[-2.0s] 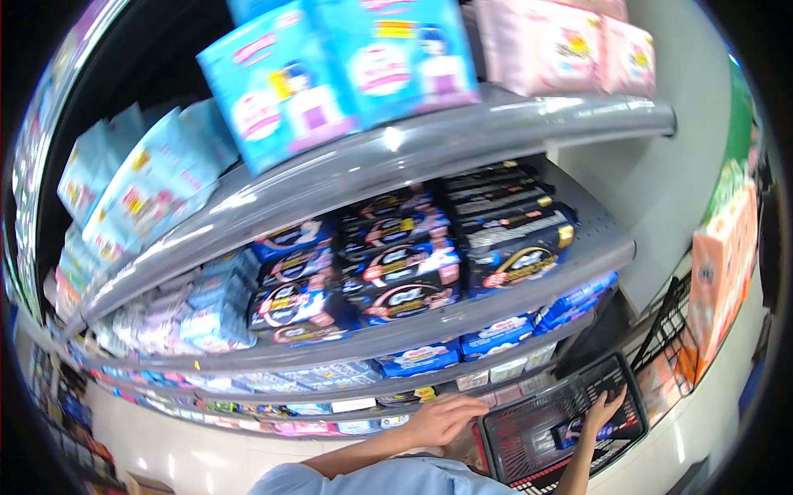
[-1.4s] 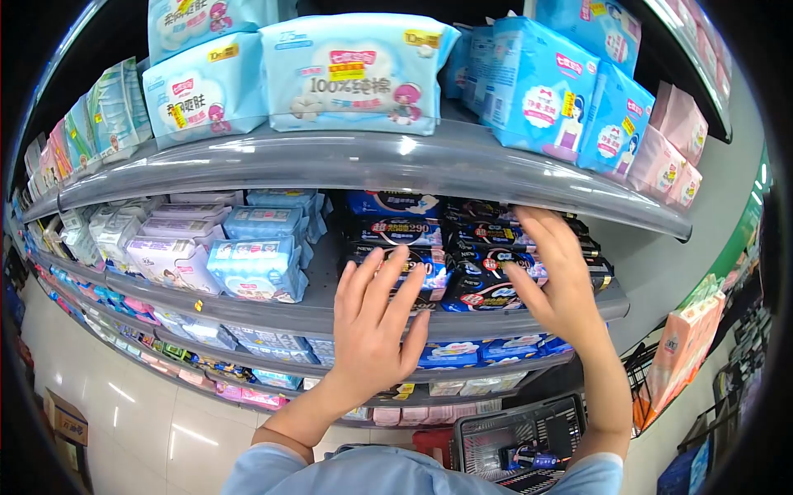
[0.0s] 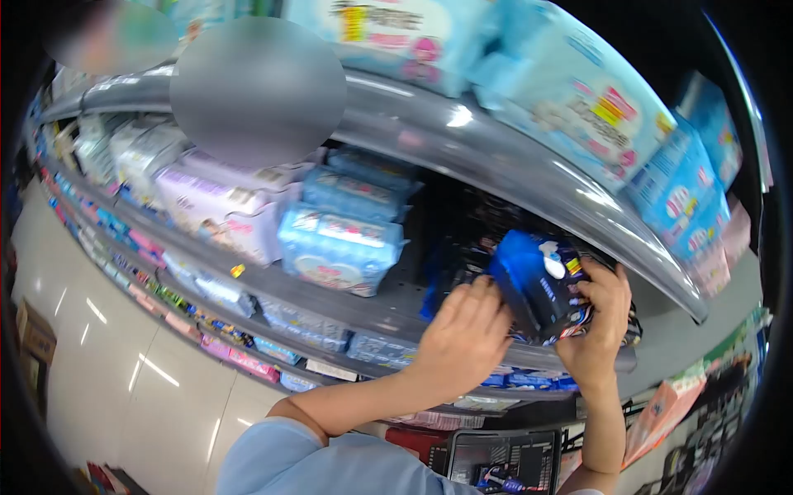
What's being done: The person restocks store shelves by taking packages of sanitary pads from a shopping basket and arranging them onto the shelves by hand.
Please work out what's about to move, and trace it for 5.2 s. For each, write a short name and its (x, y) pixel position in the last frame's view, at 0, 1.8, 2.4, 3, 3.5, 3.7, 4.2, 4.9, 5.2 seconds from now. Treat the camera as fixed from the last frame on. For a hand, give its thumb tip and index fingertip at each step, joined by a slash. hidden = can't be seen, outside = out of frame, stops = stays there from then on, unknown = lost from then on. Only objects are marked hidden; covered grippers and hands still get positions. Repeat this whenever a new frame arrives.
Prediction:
black and blue sanitary pad pack: (540, 285) (493, 455) stops
black and blue sanitary pad pack: (456, 270) (504, 470) hidden hidden hidden hidden hidden (501, 472) (501, 472)
black and blue 290 pad pack: hidden hidden (529, 298) (512, 294) (510, 305) (514, 325) (548, 409) (475, 460) (468, 461)
black and blue 420 pad pack: (555, 324) (555, 324) (555, 324) (554, 317) (556, 326) (554, 340) (576, 448) (461, 483) (475, 486)
left hand: (507, 343)/(504, 309) (555, 323)/(537, 301) (524, 310)/(524, 278) (515, 317)/(521, 280) (483, 339)/(524, 284) (484, 343)/(526, 298) (529, 430)/(544, 421) (474, 461)/(481, 447) (471, 459)/(476, 446)
right hand: (561, 312)/(583, 285) (498, 465)/(499, 477) (580, 427)/(585, 421) (565, 347)/(593, 302) (555, 351)/(579, 308) (561, 363)/(581, 326) (577, 454)/(604, 441) (477, 483)/(468, 488) (487, 485)/(479, 493)

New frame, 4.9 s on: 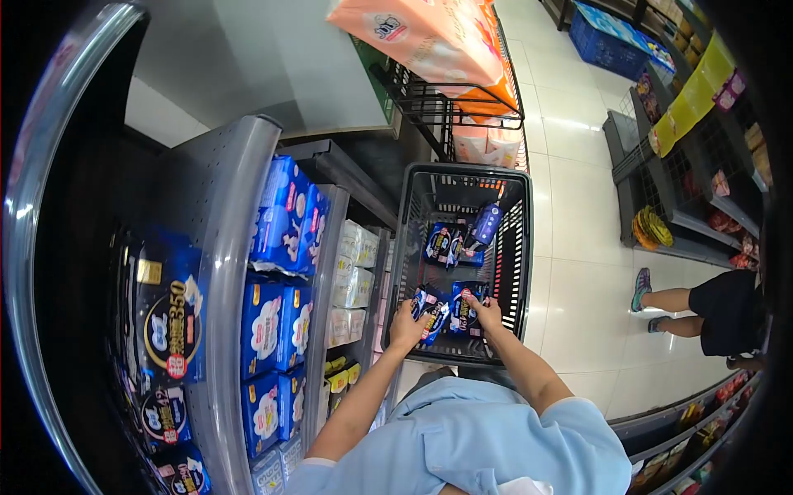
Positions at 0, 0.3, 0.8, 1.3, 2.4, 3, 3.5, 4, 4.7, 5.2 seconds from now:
black and blue sanitary pad pack: (442, 243) (442, 243) (442, 243) (442, 243) (442, 243) (450, 254) (453, 249) (453, 249) (453, 249) (443, 262)
black and blue 420 pad pack: (467, 308) (476, 283) (477, 293) (476, 286) (467, 307) (467, 307) (472, 305) (466, 306) (452, 223) (440, 238)
left hand: (429, 317)/(412, 301) (428, 313)/(413, 299) (421, 316)/(411, 303) (424, 329)/(421, 312) (423, 342)/(428, 325) stops
right hand: (468, 296)/(477, 296) (476, 273)/(489, 274) (478, 284)/(488, 283) (482, 277)/(487, 281) (446, 255)/(456, 259) (463, 264)/(462, 269) (474, 294)/(486, 291) (458, 306)/(485, 311) (472, 246)/(474, 247) (441, 279)/(455, 274)

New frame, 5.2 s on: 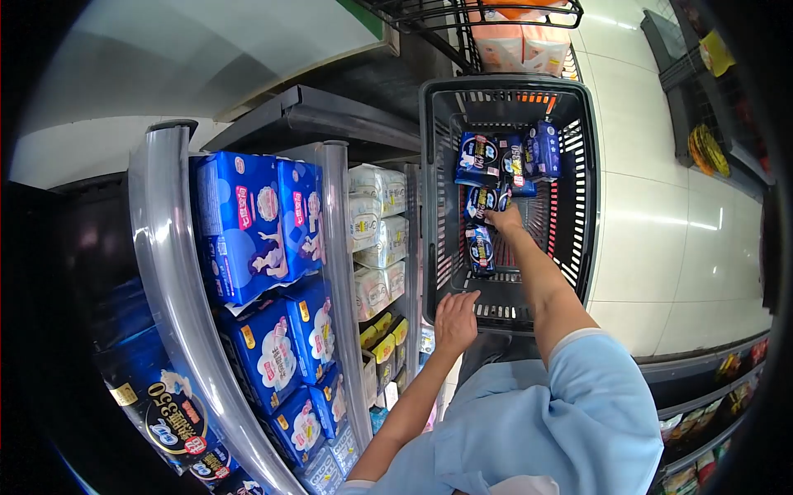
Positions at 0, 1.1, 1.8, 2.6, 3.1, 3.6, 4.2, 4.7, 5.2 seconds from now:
black and blue sanitary pad pack: (487, 202) (525, 234) (501, 328) (501, 328) hidden hidden hidden hidden hidden
black and blue 420 pad pack: (211, 462) (211, 462) (211, 462) (208, 463) outside (500, 241) hidden hidden hidden
black and blue 290 pad pack: hidden (245, 492) (245, 492) (235, 490) (251, 489) (252, 486) outside (507, 288) (518, 248)
left hand: (470, 310)/(476, 292) (471, 310)/(474, 292) (374, 450)/(354, 445) outside outside outside outside (502, 372)/(476, 339) (201, 468)/(169, 479)
right hand: (486, 215)/(503, 206) (524, 248)/(526, 242) (441, 284)/(439, 271) (223, 483)/(194, 493) outside (503, 231)/(508, 231) (498, 262)/(502, 253) (541, 265)/(513, 269) (526, 255)/(520, 257)

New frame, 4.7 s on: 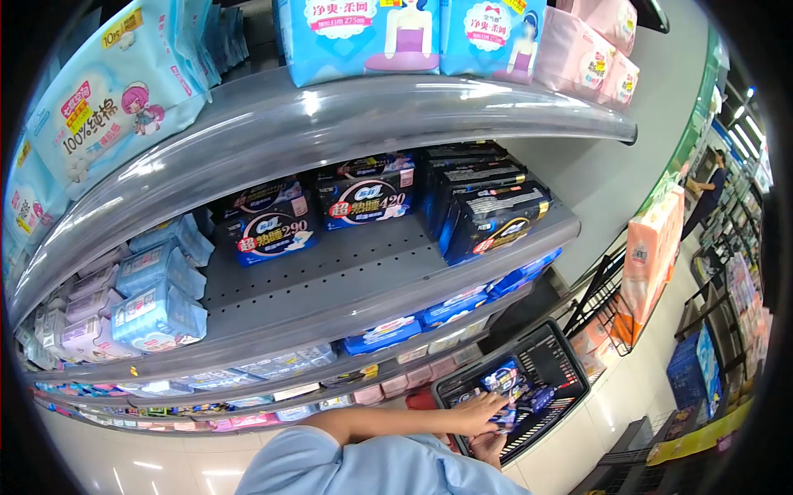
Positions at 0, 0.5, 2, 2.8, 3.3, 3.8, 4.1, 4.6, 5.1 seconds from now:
black and blue 290 pad pack: (493, 415) (477, 420) hidden hidden hidden hidden hidden hidden hidden
black and blue 420 pad pack: (368, 199) (376, 193) (494, 400) (470, 409) hidden hidden hidden hidden hidden
black and blue 290 pad pack: (273, 231) (273, 231) (273, 231) (295, 226) (291, 242) (477, 392) (497, 423) (482, 431) (497, 422)
left hand: (496, 428)/(508, 400) (401, 222)/(377, 162) (472, 389)/(489, 357) (294, 236)/(273, 178) (279, 266)/(276, 226) (468, 406)/(469, 372) (466, 396)/(478, 368) (366, 268)/(369, 226) (271, 222)/(258, 164)
right hand: (508, 425)/(486, 417) (486, 424)/(476, 424) (501, 406)/(495, 408) (470, 417)/(482, 419) (466, 421)/(476, 420) (474, 418)/(496, 388) (503, 424)/(502, 427) (483, 430)/(480, 432) (482, 425)/(500, 426)

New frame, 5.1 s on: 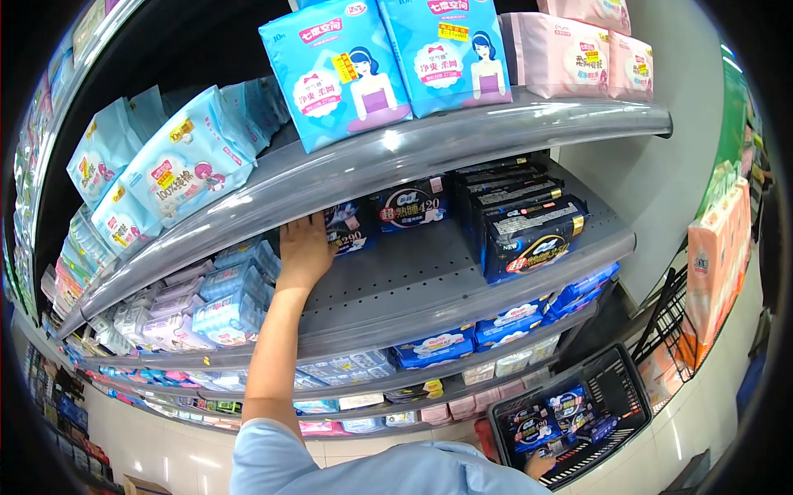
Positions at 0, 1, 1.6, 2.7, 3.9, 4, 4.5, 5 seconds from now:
black and blue 290 pad pack: (341, 230) (521, 431) (526, 437) (538, 427) (531, 448) stops
black and blue 420 pad pack: (410, 205) (410, 205) (410, 205) (402, 209) (586, 428) stops
black and blue 290 pad pack: hidden (341, 217) (341, 217) (341, 217) (341, 217) (341, 217) (344, 215) (358, 224)
left hand: (333, 248)/(318, 200) (486, 428)/(500, 396) (479, 429)/(498, 408) (377, 232)/(379, 194) (387, 250)/(381, 214) (359, 230)/(346, 193) (341, 219)/(330, 178) (349, 255)/(327, 217)
right hand: (536, 452)/(554, 455) (529, 440)/(534, 439) (534, 445)/(542, 451) (529, 437)/(545, 422) (577, 428)/(581, 436) (580, 426)/(587, 435) (580, 434)/(583, 444) (590, 422)/(603, 416)

